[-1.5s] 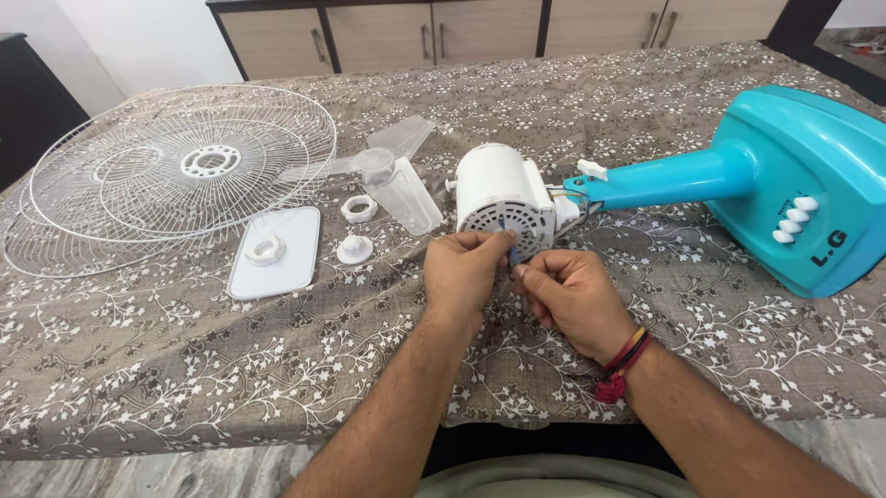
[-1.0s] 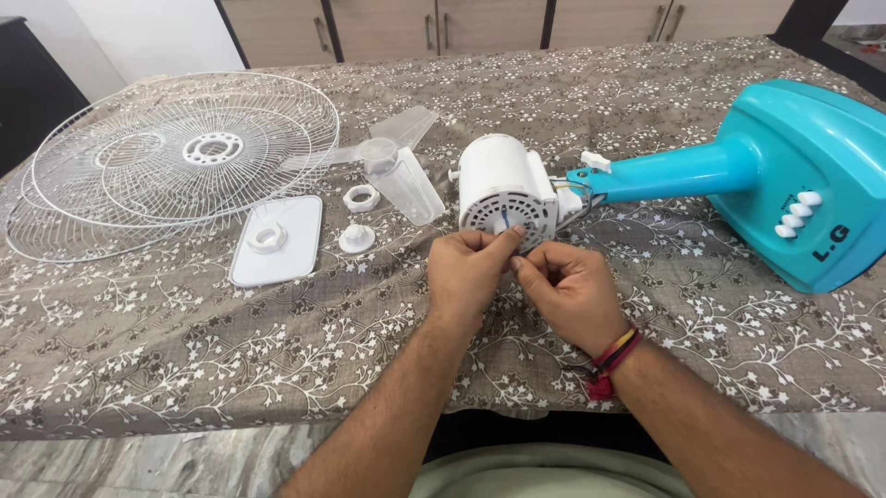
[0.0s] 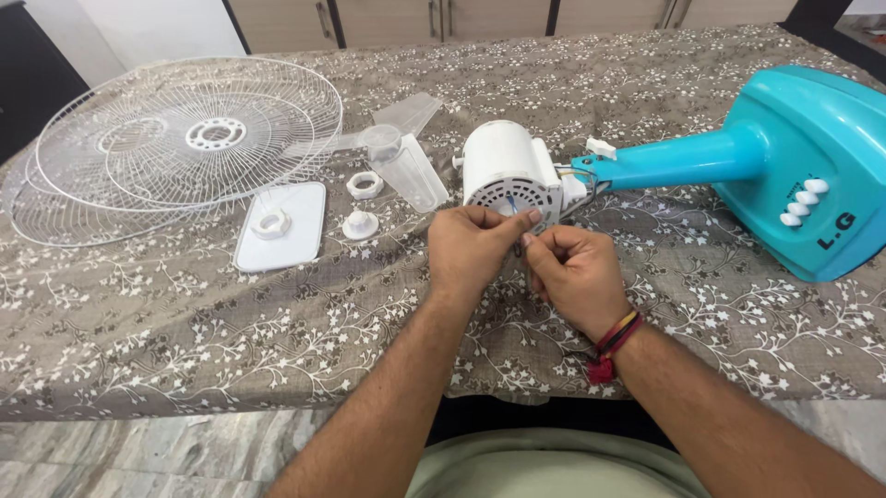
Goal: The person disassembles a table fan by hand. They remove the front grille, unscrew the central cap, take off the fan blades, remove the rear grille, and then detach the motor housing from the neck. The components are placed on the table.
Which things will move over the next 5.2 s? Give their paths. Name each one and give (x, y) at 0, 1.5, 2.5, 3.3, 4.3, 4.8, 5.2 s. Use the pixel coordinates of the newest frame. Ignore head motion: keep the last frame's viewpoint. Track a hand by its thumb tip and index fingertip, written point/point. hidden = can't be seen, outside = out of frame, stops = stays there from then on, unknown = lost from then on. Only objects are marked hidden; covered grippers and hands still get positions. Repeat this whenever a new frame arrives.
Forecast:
left hand: (529, 216)/(510, 237) (519, 216)/(511, 232) (519, 207)/(511, 230) (521, 213)/(509, 235) (521, 216)/(509, 237) (511, 222)/(508, 239) (520, 219)/(512, 238)
right hand: (527, 241)/(528, 264) (515, 244)/(522, 269) (526, 238)/(523, 267) (519, 246)/(523, 270) (522, 256)/(527, 270) (513, 256)/(519, 271) (520, 255)/(525, 267)

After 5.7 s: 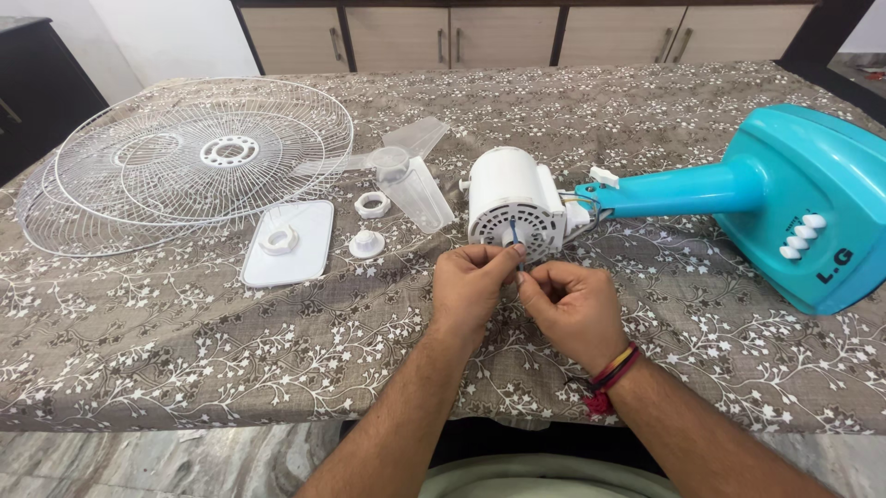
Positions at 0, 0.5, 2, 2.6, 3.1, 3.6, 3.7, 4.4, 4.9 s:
small blue screwdriver: (519, 259) (526, 260) (524, 261) (534, 250) (542, 241) (547, 233) (546, 233) (532, 210) (516, 214)
left hand: (518, 247)/(516, 265) (531, 253)/(518, 272) (524, 251)/(519, 266) (524, 254)/(518, 258) (505, 245)/(502, 228) (509, 248)/(505, 226) stops
right hand: (522, 281)/(524, 292) (528, 279)/(534, 291) (523, 281)/(532, 292) (540, 268)/(538, 277) (555, 259)/(552, 256) (567, 246)/(569, 239) (563, 243)/(566, 235) (556, 208)/(549, 202) (525, 213)/(521, 204)

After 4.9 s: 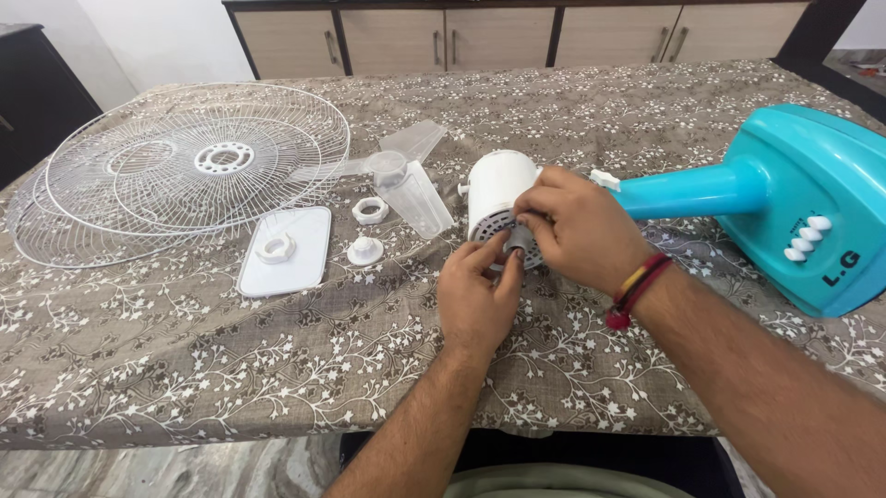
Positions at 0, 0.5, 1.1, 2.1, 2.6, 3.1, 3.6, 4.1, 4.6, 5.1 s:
small blue screwdriver: (518, 221) (535, 241) (535, 244) (535, 233) (554, 244) (546, 261) (543, 258) (541, 255) stops
left hand: (517, 256)/(510, 231) (518, 258)/(510, 229) (519, 258)/(512, 230) (519, 258)/(510, 229) (520, 256)/(510, 246) (526, 257)/(513, 239) (524, 256)/(513, 239) (520, 253)/(505, 238) (534, 255)/(510, 279) (544, 250)/(503, 258)
right hand: (527, 219)/(522, 211) (549, 251)/(546, 241) (547, 256)/(545, 243) (552, 240)/(544, 228) (563, 256)/(561, 249) (549, 277)/(546, 280) (548, 276)/(550, 272) (545, 273)/(546, 270) (542, 266)/(546, 273) (542, 270)/(561, 272)

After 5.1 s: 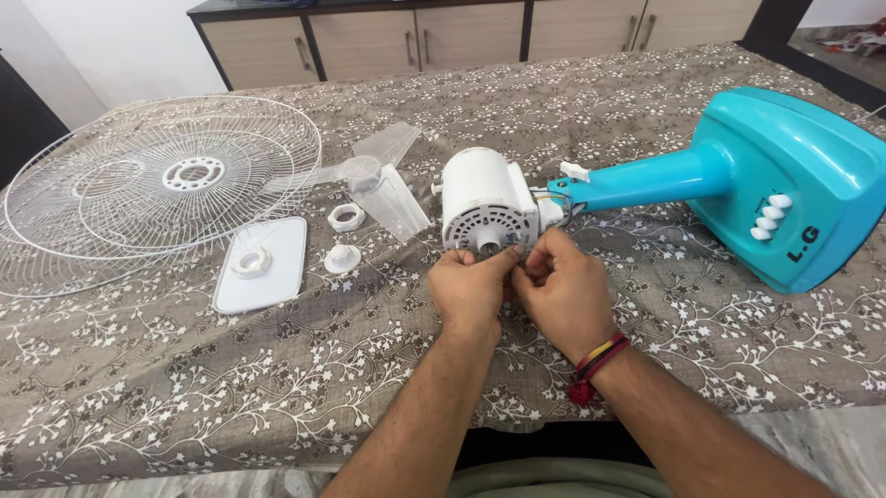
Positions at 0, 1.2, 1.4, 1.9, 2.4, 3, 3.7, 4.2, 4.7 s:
right hand: (515, 267)/(533, 267) (526, 266)/(519, 271) (524, 265)/(523, 274) (519, 268)/(516, 278) (519, 267)/(528, 278) (523, 267)/(523, 273) stops

